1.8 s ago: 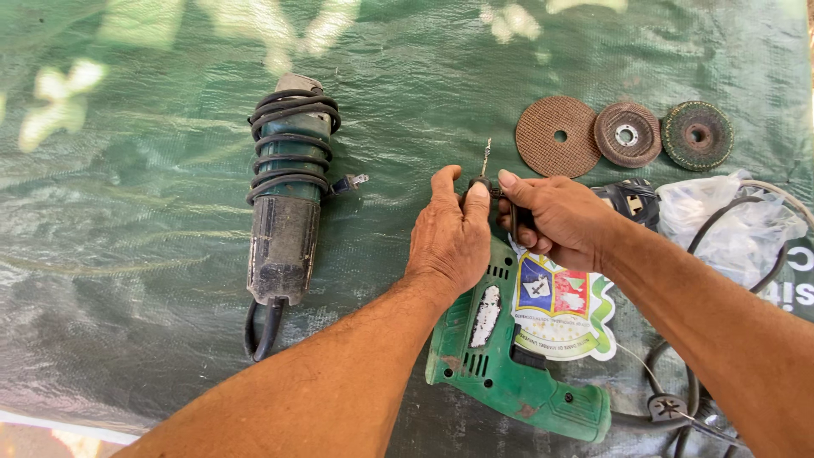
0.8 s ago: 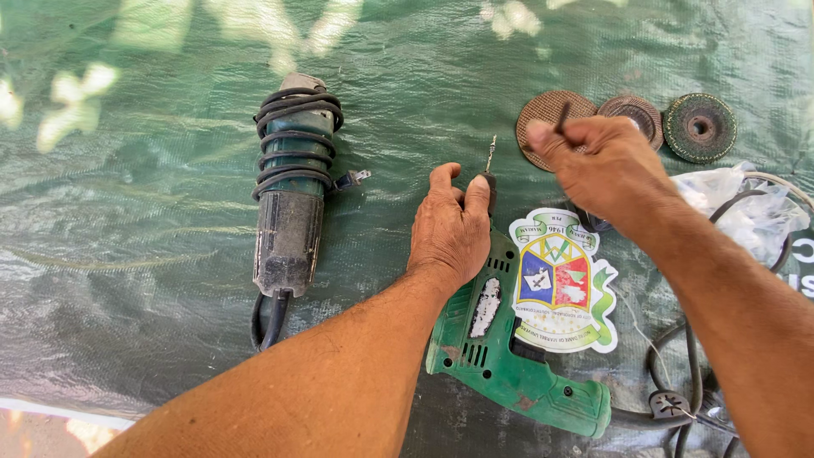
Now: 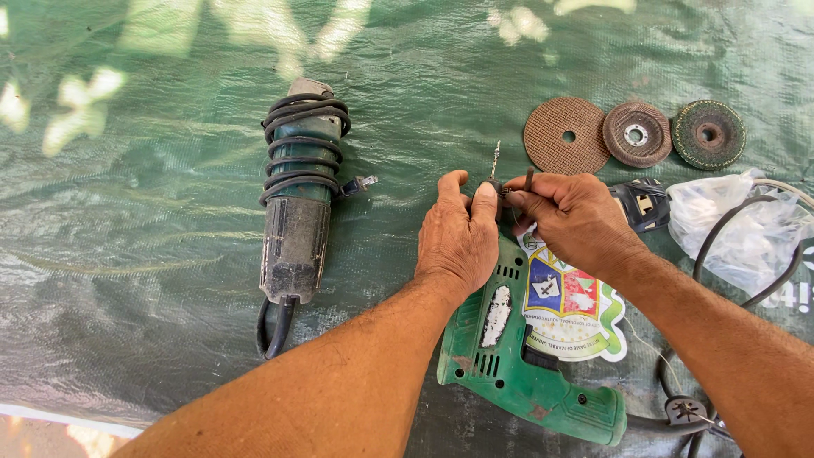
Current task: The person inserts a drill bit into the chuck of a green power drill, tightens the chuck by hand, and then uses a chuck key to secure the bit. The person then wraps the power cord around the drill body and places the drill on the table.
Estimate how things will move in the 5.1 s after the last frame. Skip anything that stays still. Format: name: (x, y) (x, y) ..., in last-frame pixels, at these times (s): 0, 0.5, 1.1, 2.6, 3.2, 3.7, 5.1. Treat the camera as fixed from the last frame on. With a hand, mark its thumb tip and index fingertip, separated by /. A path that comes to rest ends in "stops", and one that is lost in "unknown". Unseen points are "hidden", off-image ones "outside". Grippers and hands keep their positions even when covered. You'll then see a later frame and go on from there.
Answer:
black chuck key: (527, 186) (519, 183) (526, 175) (560, 188) (561, 183) (541, 182) (521, 173)
left hand: (487, 186)/(458, 174) (482, 188)/(461, 172) (502, 220)/(473, 172) (504, 206)/(463, 185) (503, 208)/(476, 197) (497, 204)/(478, 199) (507, 222)/(491, 194)
right hand: (514, 200)/(501, 197) (511, 199)/(523, 201) (501, 182)/(518, 217) (537, 178)/(534, 206) (537, 179)/(522, 207) (518, 185)/(512, 203) (506, 188)/(543, 198)

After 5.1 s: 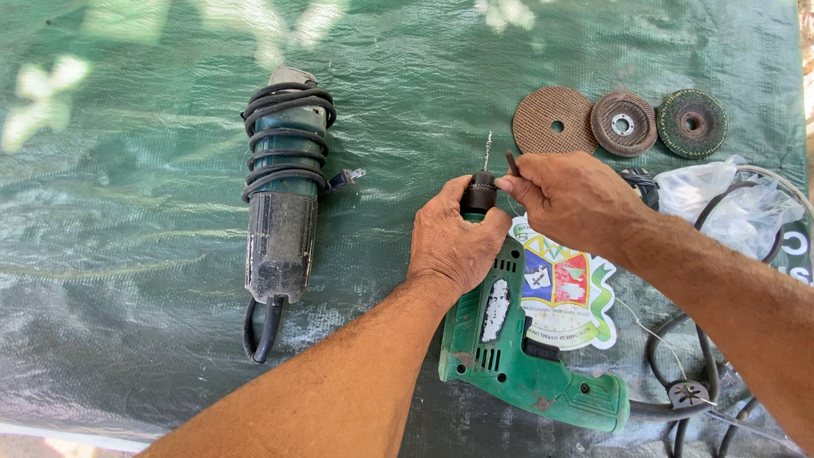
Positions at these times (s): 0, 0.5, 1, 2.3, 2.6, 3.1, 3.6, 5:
black chuck key: (513, 169) hidden hidden hidden hidden (517, 165) (549, 176) (533, 184)
left hand: (500, 218)/(483, 190) (499, 213)/(484, 192) (500, 222)/(460, 171) (500, 214)/(456, 162) (502, 211)/(452, 165) (501, 205)/(457, 180) (505, 206)/(462, 192) (493, 213)/(481, 189)
right hand: (498, 184)/(534, 193) (480, 166)/(493, 130) (484, 106)/(471, 131) (501, 96)/(485, 135) (475, 114)/(481, 144) (500, 173)/(498, 191) (536, 190)/(533, 197) (517, 194)/(518, 187)

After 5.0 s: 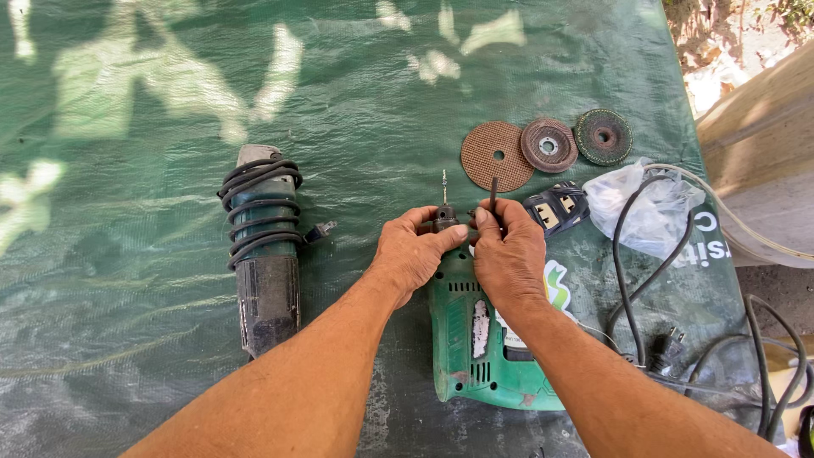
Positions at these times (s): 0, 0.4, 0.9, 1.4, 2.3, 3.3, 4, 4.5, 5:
green power drill: (478, 336) (482, 338) (481, 338) (483, 333) (486, 342) (441, 342) (442, 338) (433, 308) (434, 298)
black chuck key: (492, 201) (484, 202) (465, 203) hidden hidden hidden (510, 199) (598, 210) (716, 220)
left hand: (463, 232)/(449, 213) (457, 228)/(452, 217) (458, 227)/(457, 219) (471, 242)/(460, 218) (471, 250)/(429, 222) (449, 224)/(421, 220) (448, 225)/(414, 215) (430, 203)/(372, 187) (449, 272)/(382, 209)
right hand: (480, 212)/(481, 206) (474, 215)/(469, 212) (465, 214)/(462, 200) (449, 215)/(438, 199) (434, 149)/(444, 187) (491, 152)/(470, 178) (494, 191)/(499, 199) (597, 212)/(591, 199) (689, 222)/(687, 218)

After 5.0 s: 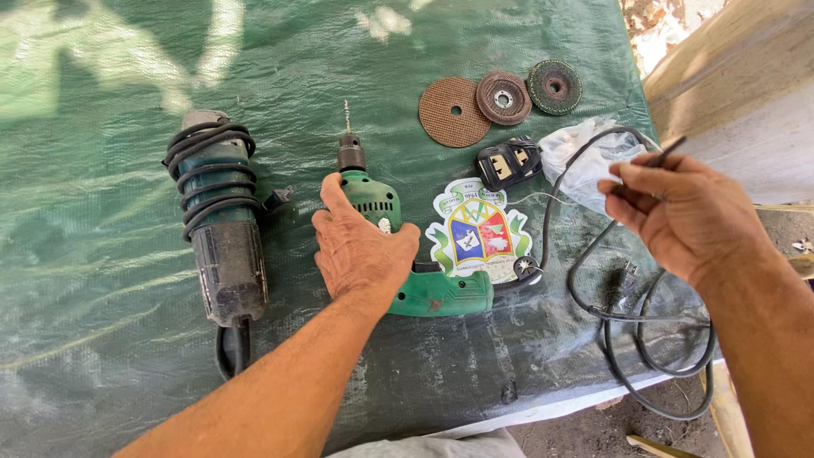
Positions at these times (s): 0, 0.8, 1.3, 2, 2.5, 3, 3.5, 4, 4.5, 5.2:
black chuck key: (654, 163) (731, 185) (685, 211) (549, 251) (633, 193) (613, 207) (574, 235) (543, 257) (521, 249) (520, 252)
right hand: (630, 167)/(629, 164) (724, 187)/(732, 173) (683, 221)/(675, 218) (562, 264)/(548, 261) (633, 203)/(626, 197) (616, 214)/(606, 213) (583, 238)/(571, 241) (540, 268)/(534, 272) (518, 264)/(522, 249) (516, 264)/(507, 263)

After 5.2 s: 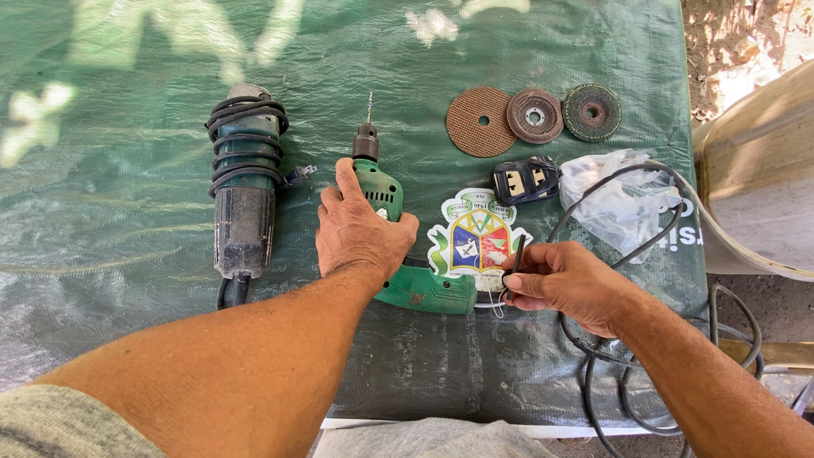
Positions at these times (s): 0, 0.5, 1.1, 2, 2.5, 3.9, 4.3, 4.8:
right hand: (508, 278)/(502, 275) (502, 280)/(501, 278) (504, 285)/(503, 278) (521, 274)/(526, 277) (500, 288)/(517, 279) (508, 276)/(511, 271) (684, 271)/(680, 269) (607, 367)/(630, 395)

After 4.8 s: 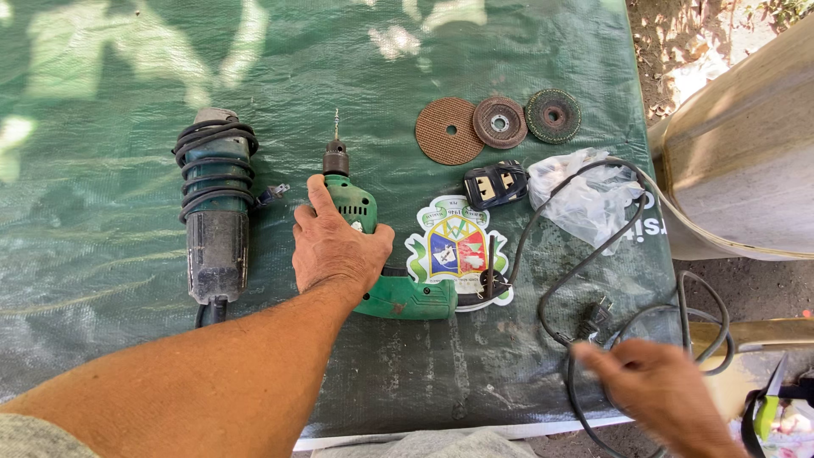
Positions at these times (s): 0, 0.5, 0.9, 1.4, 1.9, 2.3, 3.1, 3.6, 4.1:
green power drill: (369, 262) (363, 263) (359, 267) (342, 289) stops
black drill power cord with plug: (585, 336) (589, 359) (588, 277) (465, 267) (428, 247) (443, 246) (469, 241) (494, 258) (494, 210)
left hand: (381, 234)/(315, 174) (375, 235)/(309, 175) (377, 240)/(310, 179) (446, 247)/(430, 261) (370, 202)/(369, 216) (343, 192)/(354, 205) (307, 186)/(291, 167) (361, 162)/(356, 164) (365, 138)/(375, 167)
right hand: (587, 357)/(612, 383) (592, 389)/(606, 399) (551, 231)/(539, 249) (434, 271)/(431, 283) (448, 267)/(452, 267) (471, 268)/(496, 284) (528, 270)/(547, 277) (541, 262)/(554, 260) (559, 211)/(553, 230)

